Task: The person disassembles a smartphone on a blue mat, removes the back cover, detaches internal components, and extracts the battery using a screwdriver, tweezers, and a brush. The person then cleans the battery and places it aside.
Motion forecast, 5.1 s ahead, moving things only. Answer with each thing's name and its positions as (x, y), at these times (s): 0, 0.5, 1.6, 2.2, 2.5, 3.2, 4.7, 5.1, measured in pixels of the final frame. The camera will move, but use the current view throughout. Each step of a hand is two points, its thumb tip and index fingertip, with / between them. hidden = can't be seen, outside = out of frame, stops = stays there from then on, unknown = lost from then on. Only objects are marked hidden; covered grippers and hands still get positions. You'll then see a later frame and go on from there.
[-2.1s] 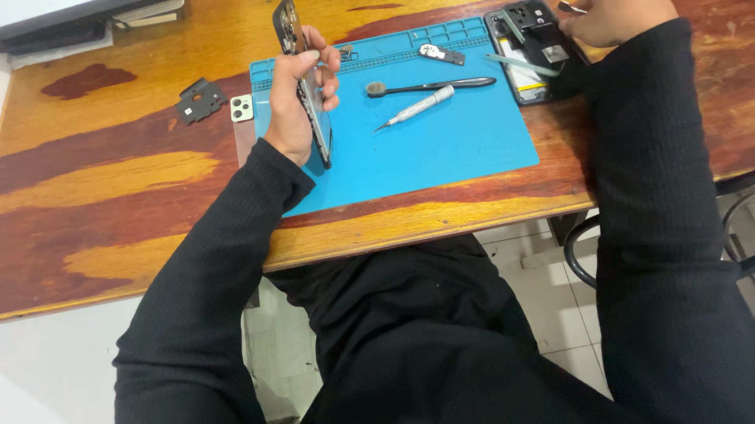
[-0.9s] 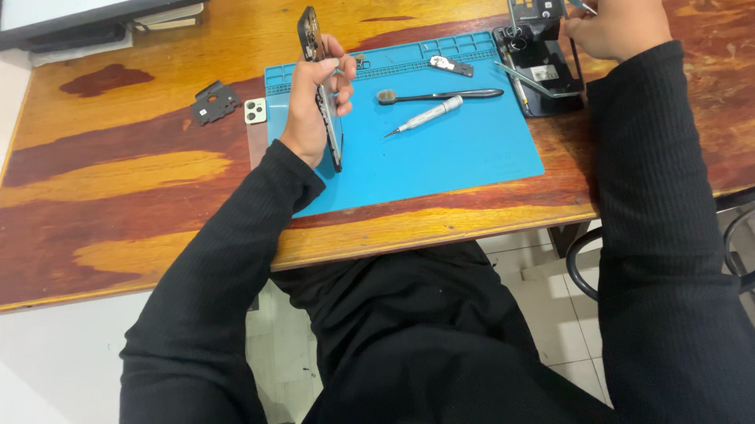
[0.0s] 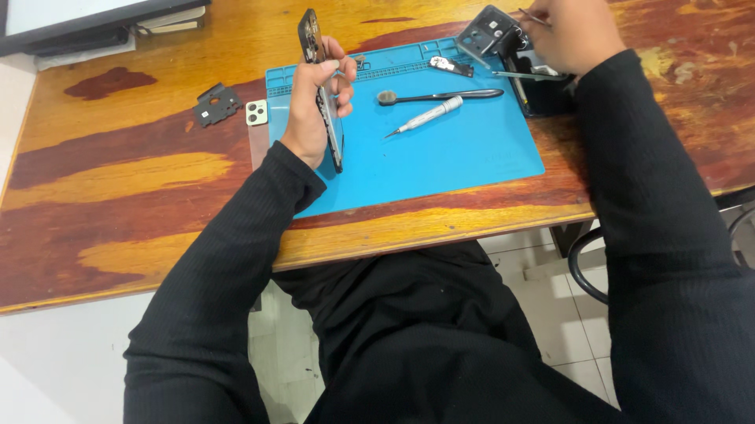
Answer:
opened smartphone body with battery: (322, 91) (323, 91) (262, 65) (270, 63) (280, 68) hidden (169, 41) (190, 39)
silver precision screwdriver: (427, 115) (427, 115) (427, 115) (427, 115) (427, 115) (427, 115) (269, 133) (217, 208)
small black and silver speaker module: (451, 67) (445, 65) (347, 112) (353, 136) (351, 125) (342, 108) hidden (329, 112)
thin metal tweezers: (534, 18) (477, 61) hidden (394, 128) (381, 114) (370, 83) hidden outside
left hand: (326, 63)/(337, 61) (326, 63)/(337, 60) (225, 6)/(253, 16) outside/(252, 20) outside/(263, 22) unknown
right hand: (525, 23)/(532, 18) (463, 71)/(470, 51) (364, 117)/(366, 98) (384, 139)/(372, 119) (376, 127)/(376, 110) (358, 93)/(357, 90) (283, 117)/(291, 113) (520, 0)/outside

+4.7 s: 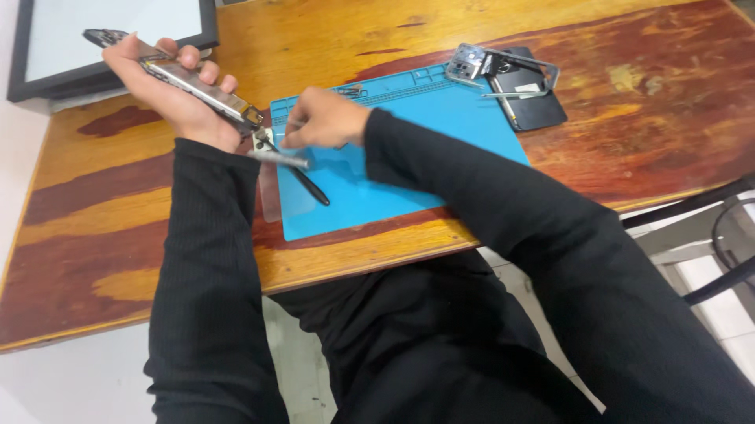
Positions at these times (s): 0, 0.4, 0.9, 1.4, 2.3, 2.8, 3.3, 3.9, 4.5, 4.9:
opened smartphone body with battery: (179, 80) (198, 77) (207, 104) (183, 99) (240, 96) (301, 132) (310, 135) stops
phone mid-frame with black camera plate: (490, 67) (490, 67) (492, 63) (431, 59) (394, 130) stops
thin silver frame side strip: (516, 94) (516, 94) (516, 94) (516, 94) (516, 94) (493, 96) (415, 132) (424, 148) stops
silver precision screwdriver: (278, 158) (242, 224) (242, 224) (242, 224) hidden hidden hidden hidden hidden hidden
thin metal tweezers: hidden (526, 11) (537, 36) (522, 44) (492, 61) (466, 85) (439, 112) (435, 130) stops
left hand: (112, 36)/(168, 43) (141, 38)/(184, 47) (130, 51)/(186, 50) (69, 44)/(148, 53) (213, 47)/(261, 60) (311, 100)/(329, 114) (325, 101)/(338, 123) stops
right hand: (285, 145)/(292, 140) (499, 30)/(503, 20) (524, 54)/(528, 52) (477, 76)/(481, 73) (469, 79)/(469, 64) (498, 97)/(504, 88) (434, 137)/(433, 129) (437, 156)/(434, 148) stops

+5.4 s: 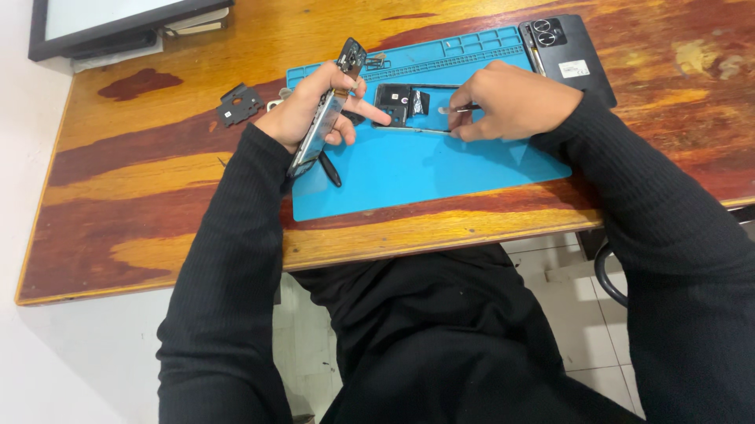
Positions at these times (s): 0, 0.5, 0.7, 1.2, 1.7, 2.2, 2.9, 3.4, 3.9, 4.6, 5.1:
thin silver frame side strip: (442, 132) (442, 132) (442, 131) (442, 132) (442, 132) (442, 131) (456, 131) (457, 130) (457, 129) (457, 128) hidden
thin metal tweezers: (460, 110) (461, 108) (460, 108) (460, 109) (459, 109) (459, 110) (520, 71) (512, 81) (513, 81) (512, 74) (452, 104)
right hand: (464, 134)/(457, 126) (464, 133)/(458, 125) (465, 133)/(457, 126) (463, 133)/(454, 126) (462, 132)/(454, 123) (461, 131)/(453, 124) (506, 130)/(508, 68) (501, 140)/(507, 75) (501, 137)/(509, 74) (491, 130)/(499, 65) (436, 134)/(437, 118)

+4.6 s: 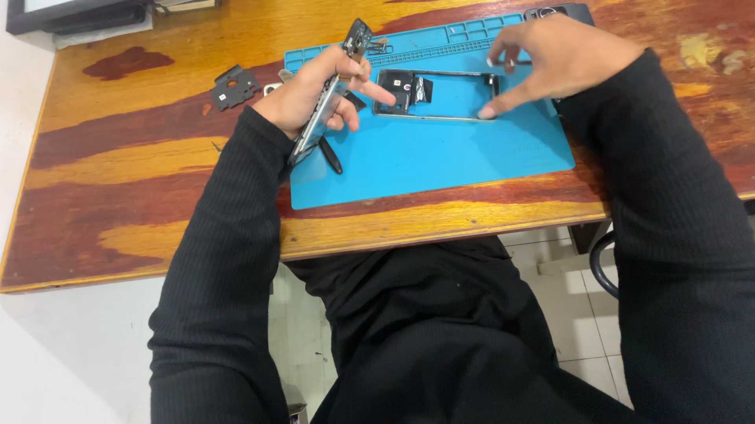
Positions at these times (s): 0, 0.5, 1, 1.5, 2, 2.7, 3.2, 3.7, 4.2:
opened smartphone body with battery: (329, 94) (328, 87) (327, 87) (327, 87) (316, 77) stops
thin metal tweezers: (514, 64) (453, 93) (439, 102) (450, 90) (480, 61) (461, 88) (455, 92) (453, 92) (448, 95)
left hand: (353, 64)/(361, 79) (350, 55)/(358, 67) (348, 55)/(356, 67) (347, 55)/(357, 67) (327, 39)/(349, 53) (327, 42)/(349, 54) (333, 43)/(350, 55) stops
right hand: (492, 121)/(501, 55) (437, 123)/(438, 107) (431, 120)/(434, 109) (442, 102)/(442, 93) (460, 78)/(464, 67) (449, 101)/(451, 91) (445, 105)/(445, 96) (443, 104)/(442, 95) (436, 108)/(439, 97)

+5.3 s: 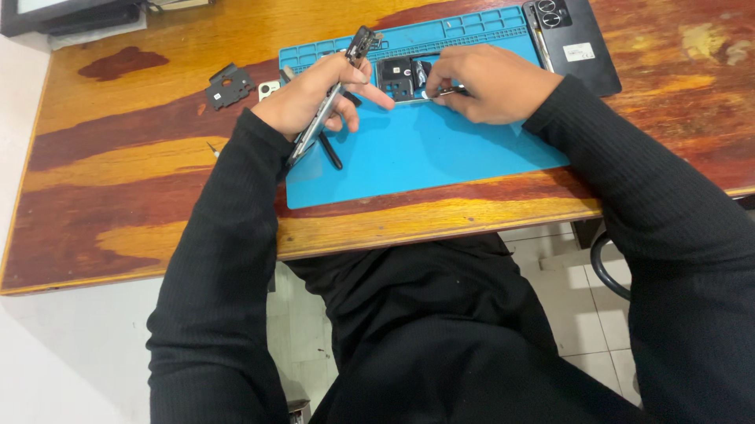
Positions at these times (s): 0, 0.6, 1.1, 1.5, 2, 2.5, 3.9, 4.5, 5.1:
opened smartphone body with battery: (329, 100) (333, 101) (331, 101) (313, 88) stops
thin metal tweezers: (448, 91) (443, 88) (440, 89) (464, 76) (458, 78) (459, 78) (449, 89) (446, 91) (443, 94)
left hand: (357, 68)/(360, 77) (361, 75)/(363, 82) (360, 75)/(360, 82) (331, 44)/(340, 72) (331, 47)/(340, 79) (331, 47)/(347, 76) stops
right hand: (444, 102)/(436, 93) (437, 100)/(434, 91) (435, 102)/(432, 92) (458, 95)/(455, 81) (452, 97)/(451, 86) (452, 95)/(454, 84) (445, 102)/(438, 91) stops

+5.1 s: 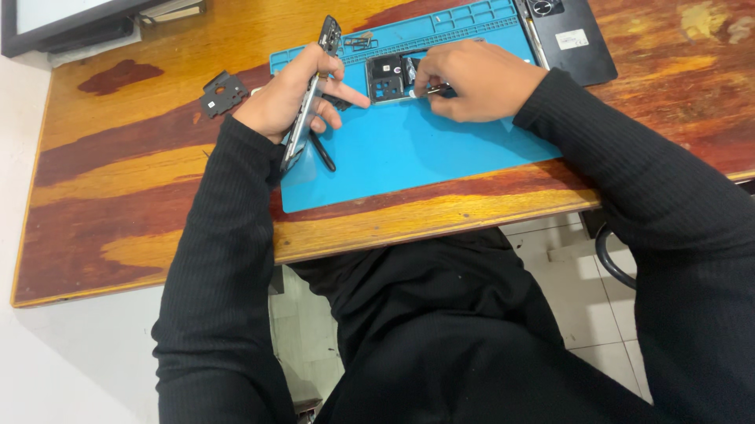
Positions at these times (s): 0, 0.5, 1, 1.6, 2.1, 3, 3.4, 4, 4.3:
opened smartphone body with battery: (310, 95) (310, 96) (312, 95) (311, 96) (310, 95) (361, 109) (357, 111) (347, 108) (350, 109)
thin metal tweezers: (438, 90) (434, 89) (439, 88) (451, 77) (453, 49) (431, 55) (427, 55) stops
left hand: (320, 46)/(337, 75) (322, 48)/(339, 75) (326, 50)/(338, 76) (322, 48)/(339, 77) (330, 57)/(337, 80) (371, 66)/(395, 94) (364, 67)/(394, 92) (351, 64)/(382, 90) (353, 67)/(383, 90)
right hand: (439, 101)/(428, 89) (435, 95)/(423, 88) (439, 100)/(430, 88) (448, 92)/(449, 81) (440, 62)/(437, 51) (437, 23)/(433, 24) (434, 21)/(431, 25) (442, 15)/(432, 35) (440, 17)/(430, 36)

